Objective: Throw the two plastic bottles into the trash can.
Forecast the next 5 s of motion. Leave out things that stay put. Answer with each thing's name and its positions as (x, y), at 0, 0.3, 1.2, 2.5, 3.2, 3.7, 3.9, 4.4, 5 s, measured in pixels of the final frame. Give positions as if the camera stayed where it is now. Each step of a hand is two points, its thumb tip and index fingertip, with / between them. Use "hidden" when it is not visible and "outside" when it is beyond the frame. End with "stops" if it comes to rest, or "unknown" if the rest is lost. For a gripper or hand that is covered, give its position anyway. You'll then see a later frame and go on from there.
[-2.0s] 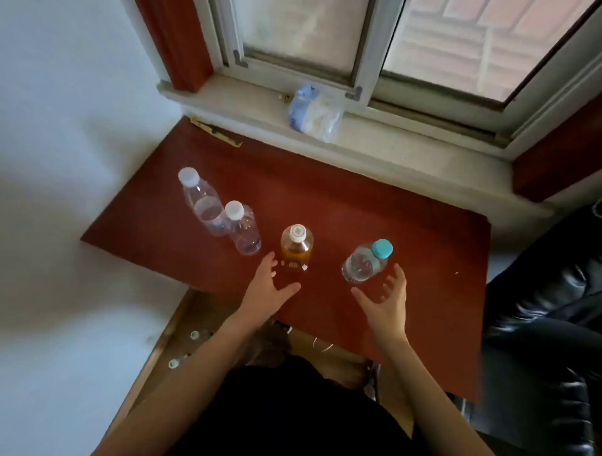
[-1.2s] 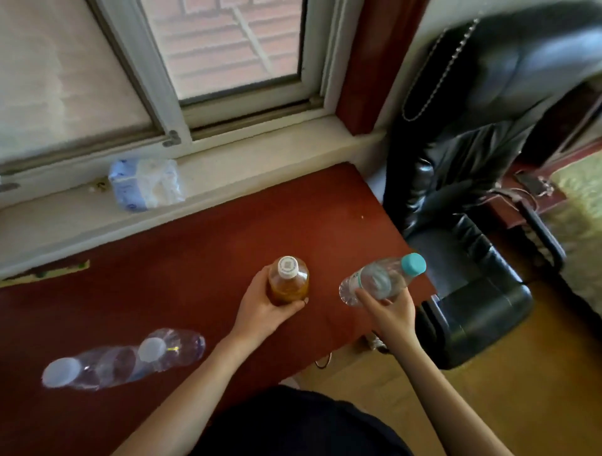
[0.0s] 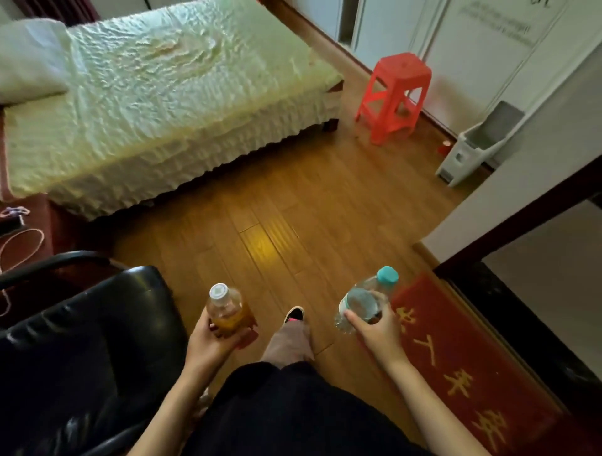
bottle of amber drink with white cap: (230, 313) (283, 184) (385, 60) (515, 23) (495, 119) (479, 148) (479, 151) (480, 141) hidden
clear bottle with teal cap: (364, 301) (393, 212) (472, 84) (557, 60) (506, 141) (497, 150) (498, 151) (504, 143) (483, 143)
left hand: (253, 332)/(235, 308) (296, 204)/(283, 183) (393, 73)/(385, 60) (515, 29)/(515, 25) (492, 123)/(497, 119) (478, 152)/(476, 148) (477, 155)/(477, 150) (484, 142)/(485, 142) (472, 129)/(477, 124)
right hand: (347, 314)/(359, 296) (374, 221)/(388, 208) (459, 82)/(472, 81) (549, 49)/(559, 57) (502, 133)/(510, 135) (492, 139)/(496, 143) (491, 138)/(495, 143) (497, 129)/(500, 136) (479, 133)/(490, 137)

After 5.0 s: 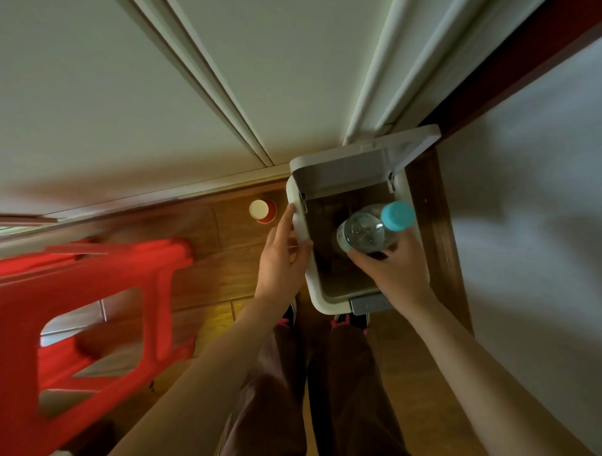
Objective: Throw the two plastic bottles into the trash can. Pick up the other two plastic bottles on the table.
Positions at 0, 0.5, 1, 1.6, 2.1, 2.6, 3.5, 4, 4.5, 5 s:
clear bottle with teal cap: (371, 230) (330, 245) (330, 245) (330, 245) hidden hidden hidden hidden hidden hidden
right hand: (349, 255)/(373, 215) (325, 239)/(342, 205) unknown

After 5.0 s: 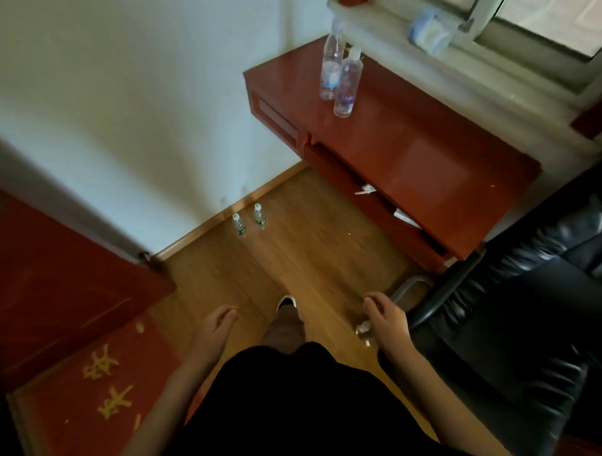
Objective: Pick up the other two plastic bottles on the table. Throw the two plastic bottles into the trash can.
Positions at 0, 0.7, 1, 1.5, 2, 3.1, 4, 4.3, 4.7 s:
clear bottle with blue and white label: (331, 64) (331, 64) (331, 64) (331, 64) (336, 40) (376, 191) outside outside outside
clear ribbed bottle with white cap: (347, 85) (347, 85) (347, 85) (348, 88) (357, 87) (335, 278) outside outside outside
left hand: (239, 309)/(244, 312) (278, 141)/(283, 146) (286, 99)/(290, 103) (321, 76)/(313, 64) (337, 51)/(339, 35) (377, 184)/(373, 195) outside outside outside
right hand: (364, 298)/(359, 299) (369, 170)/(364, 172) (366, 109)/(362, 110) (333, 88)/(358, 80) (339, 83)/(356, 84) (335, 267)/(328, 272) outside outside outside

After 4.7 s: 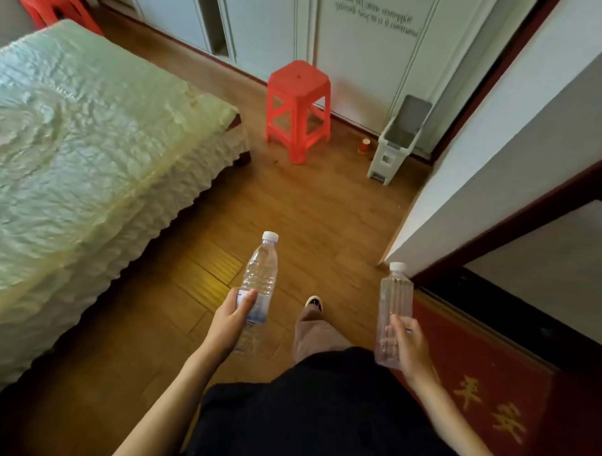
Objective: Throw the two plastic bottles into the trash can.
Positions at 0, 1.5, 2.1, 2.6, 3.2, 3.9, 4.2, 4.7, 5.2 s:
clear bottle with blue and white label: (256, 290) (357, 23) (387, 19) (410, 95) (408, 134) (407, 120) stops
clear ribbed bottle with white cap: (394, 316) (423, 77) (440, 54) (429, 118) (422, 136) (423, 132) (418, 126) (401, 132) (397, 133)
left hand: (257, 290)/(260, 293) (354, 30)/(351, 40) (383, 27)/(379, 31) (403, 104)/(404, 103) (402, 143)/(406, 138) (401, 125)/(402, 126) (392, 122)/(393, 117) (391, 124)/(392, 118) (388, 126)/(391, 118)
right hand: (392, 317)/(389, 323) (425, 72)/(421, 84) (438, 50)/(435, 60) (426, 115)/(424, 120) (421, 136)/(421, 135) (421, 130)/(419, 134) (412, 122)/(413, 129) (401, 129)/(397, 134) (397, 129)/(398, 134)

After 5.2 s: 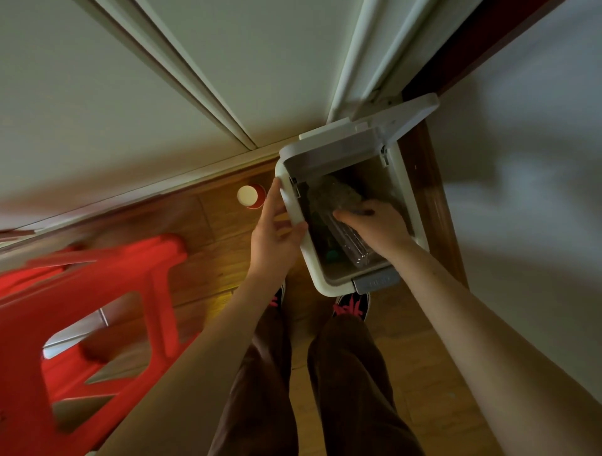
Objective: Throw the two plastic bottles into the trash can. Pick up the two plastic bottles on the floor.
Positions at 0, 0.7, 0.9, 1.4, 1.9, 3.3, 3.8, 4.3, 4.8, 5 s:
clear ribbed bottle with white cap: (343, 221) (328, 226) hidden hidden hidden hidden hidden hidden hidden hidden
left hand: (302, 224)/(276, 180) (300, 227)/(282, 194) (280, 242)/(280, 220) unknown
right hand: (334, 212)/(347, 215) (343, 203)/(342, 196) (389, 220)/(383, 205) unknown

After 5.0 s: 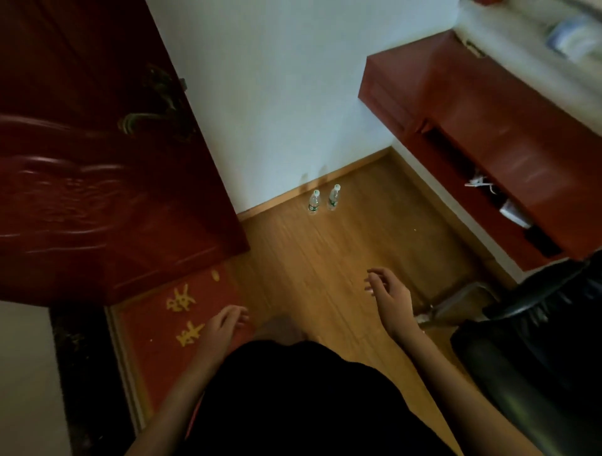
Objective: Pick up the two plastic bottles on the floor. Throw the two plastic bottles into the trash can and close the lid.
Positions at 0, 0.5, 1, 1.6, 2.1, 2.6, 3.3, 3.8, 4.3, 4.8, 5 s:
clear bottle with green label: (313, 202) (313, 202) (313, 202) (313, 202) (314, 199) (323, 162) (295, 97) (293, 183) (437, 358) outside outside
clear bottle with green label: (334, 196) (334, 196) (334, 196) (334, 196) (335, 195) (351, 164) (369, 102) (343, 128) (337, 252) (346, 410) outside
left hand: (237, 311)/(249, 316) (257, 177)/(266, 182) (293, 135)/(299, 140) (315, 203)/(302, 196) (319, 205)/(311, 196) (326, 161)/(324, 160) (296, 91)/(294, 95) (290, 176)/(287, 179) (434, 360)/(428, 362) outside outside
right hand: (370, 273)/(364, 272) (354, 168)/(350, 170) (368, 143)/(365, 146) (335, 199)/(342, 191) (329, 201)/(334, 193) (350, 161)/(350, 165) (367, 102)/(367, 105) (344, 131)/(336, 132) (345, 255)/(332, 258) (353, 413)/(336, 414) outside

